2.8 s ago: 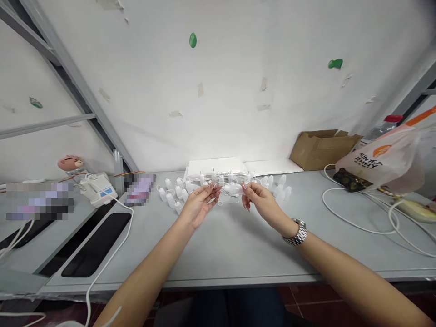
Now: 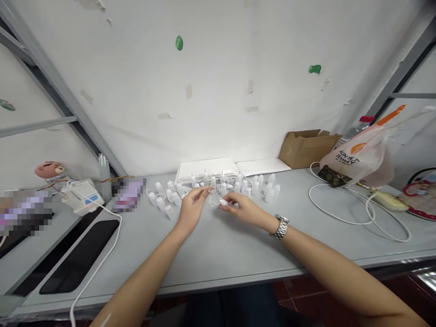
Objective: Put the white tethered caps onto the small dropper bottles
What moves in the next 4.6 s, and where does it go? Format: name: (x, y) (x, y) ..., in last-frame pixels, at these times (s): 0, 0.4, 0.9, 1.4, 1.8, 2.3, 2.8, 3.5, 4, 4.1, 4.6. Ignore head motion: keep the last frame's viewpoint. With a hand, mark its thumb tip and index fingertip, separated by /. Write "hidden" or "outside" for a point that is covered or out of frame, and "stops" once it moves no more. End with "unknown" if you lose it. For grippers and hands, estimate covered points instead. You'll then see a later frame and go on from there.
small translucent dropper bottle: (223, 202) (230, 191) (234, 194) (237, 191) hidden hidden hidden hidden hidden hidden hidden
small translucent dropper bottle: (271, 180) (271, 180) (271, 180) (273, 178) (274, 177) (274, 176) (268, 159) (227, 194) (220, 199) (219, 199) (223, 196)
left hand: (212, 190)/(215, 188) (214, 205)/(217, 201) (212, 208)/(211, 208) (218, 217)/(220, 214) (216, 212)/(216, 215) (218, 210)/(215, 209) (215, 209)/(216, 211) (206, 219)/(204, 218) (214, 199)/(215, 198) (214, 198)/(215, 197) (213, 194)/(215, 195)
right hand: (222, 206)/(223, 205) (227, 194)/(230, 194) (234, 194)/(236, 196) (236, 192)/(237, 191) (250, 171)/(252, 171) (275, 178)/(273, 178) (265, 162)/(265, 154) (227, 194)/(228, 193) (225, 200)/(223, 196) stops

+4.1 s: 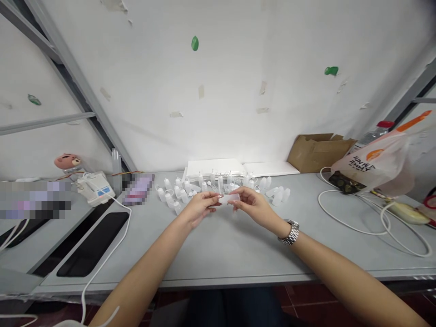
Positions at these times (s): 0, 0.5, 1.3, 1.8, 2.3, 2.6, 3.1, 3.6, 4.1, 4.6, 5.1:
small translucent dropper bottle: (228, 198) (232, 196) (233, 196) (242, 182) (248, 176) (246, 177) (244, 179) (239, 184) (230, 195) stops
white tethered cap: hidden hidden hidden hidden hidden hidden (225, 199) (213, 186) (221, 193) stops
left hand: (221, 197)/(222, 197) (220, 193)/(222, 194) (225, 193)/(226, 193) (218, 196)/(219, 193) (237, 205)/(239, 196) (232, 202)/(234, 200) (226, 202)/(230, 200) (216, 187)/(215, 184) (221, 195)/(224, 189) (223, 198)/(225, 192) (222, 197)/(226, 192)
right hand: (233, 201)/(230, 196) (233, 199)/(233, 195) (231, 199)/(233, 199) (246, 184)/(243, 189) (251, 179)/(247, 184) (250, 180)/(245, 184) (247, 182)/(245, 186) (242, 187)/(239, 190) (234, 201)/(234, 199) (235, 201)/(234, 198) (235, 194)/(237, 203)

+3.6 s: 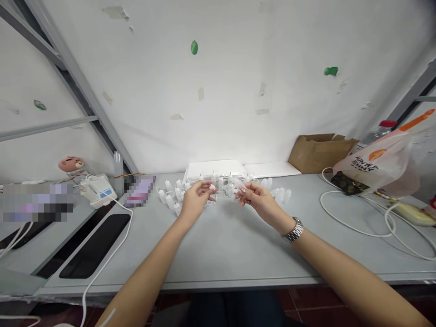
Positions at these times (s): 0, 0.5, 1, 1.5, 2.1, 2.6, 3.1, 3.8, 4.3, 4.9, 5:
small translucent dropper bottle: (238, 185) (230, 197) (231, 198) (229, 197) (229, 198) (228, 200) (235, 187) (238, 187) (234, 192) stops
white tethered cap: (213, 188) (221, 195) (222, 198) (222, 197) (222, 199) (222, 200) (229, 185) (231, 185) (226, 193) stops
left hand: (216, 189)/(215, 185) (221, 197)/(224, 191) (223, 199)/(224, 194) (222, 199)/(226, 194) (219, 200)/(225, 198) (216, 199)/(226, 198) (217, 189)/(222, 195) (224, 196)/(225, 192) (216, 193)/(216, 186) (218, 195)/(218, 189) (218, 195)/(218, 190)
right hand: (242, 189)/(239, 192) (233, 202)/(234, 201) (235, 202)/(234, 199) (234, 196)/(237, 205) (235, 194)/(238, 204) (232, 199)/(234, 205) (240, 188)/(240, 193) (241, 190)/(242, 187) (239, 196)/(237, 191) stops

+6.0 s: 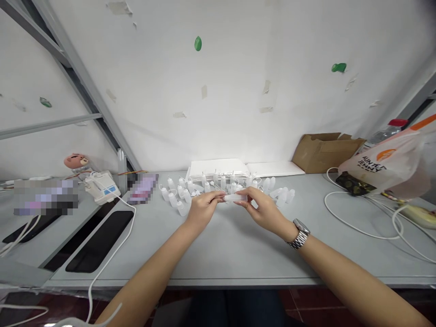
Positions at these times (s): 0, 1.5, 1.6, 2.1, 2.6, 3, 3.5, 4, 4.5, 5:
small translucent dropper bottle: (233, 197) (298, 162) (292, 173) (286, 179) stops
small translucent dropper bottle: (290, 195) (290, 195) (290, 195) (290, 195) (290, 195) (290, 195) (289, 193) (284, 166) (237, 196) (234, 199)
white tethered cap: (225, 197) (296, 158) (291, 168) (286, 174) hidden hidden hidden hidden hidden hidden
left hand: (217, 199)/(225, 195) (218, 196)/(220, 194) (217, 196)/(219, 194) (224, 200)/(224, 196) (228, 201)/(230, 199) (228, 202)/(230, 196) (223, 202)/(227, 203) (225, 203)/(227, 205) (226, 194)/(224, 194) (227, 191)/(229, 193)
right hand: (240, 202)/(236, 196) (288, 166)/(291, 167) (283, 174)/(287, 174) (280, 182)/(285, 183) (297, 187)/(293, 183) (292, 200)/(291, 196) (286, 196)/(289, 196) (279, 170)/(280, 172) (238, 202)/(239, 206) (234, 205)/(237, 209)

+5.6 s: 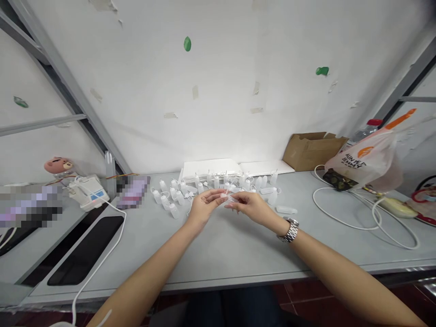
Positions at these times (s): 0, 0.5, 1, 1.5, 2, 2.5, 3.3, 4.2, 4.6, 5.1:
left hand: (227, 197)/(226, 191) (226, 195)/(227, 193) (223, 192)/(232, 193) (203, 198)/(207, 198) (194, 204)/(197, 202) (192, 200)/(196, 194) (194, 198)/(198, 198) (215, 191)/(217, 189) (218, 191)/(222, 187) (220, 192)/(223, 192)
right hand: (227, 204)/(232, 209) (226, 204)/(230, 209) (231, 202)/(230, 211) (237, 194)/(234, 201) (237, 193)/(234, 200) (237, 193)/(233, 201) (235, 197)/(230, 201) (228, 204)/(224, 206) (224, 209)/(222, 212) (225, 206)/(225, 210)

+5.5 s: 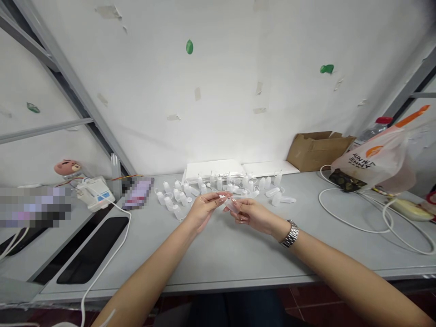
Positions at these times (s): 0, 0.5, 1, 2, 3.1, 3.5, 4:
small translucent dropper bottle: (231, 204) (234, 200) (232, 202) (231, 202) (231, 201) (232, 204) (227, 217)
white tethered cap: (224, 197) (224, 196) (224, 196) (225, 197) (225, 195) (225, 194) (217, 211)
right hand: (231, 201)/(229, 212) (232, 199)/(232, 205) (230, 203)/(231, 212) (232, 200)/(231, 213) (228, 204)/(233, 206) (233, 200)/(232, 211) (229, 209)/(228, 225)

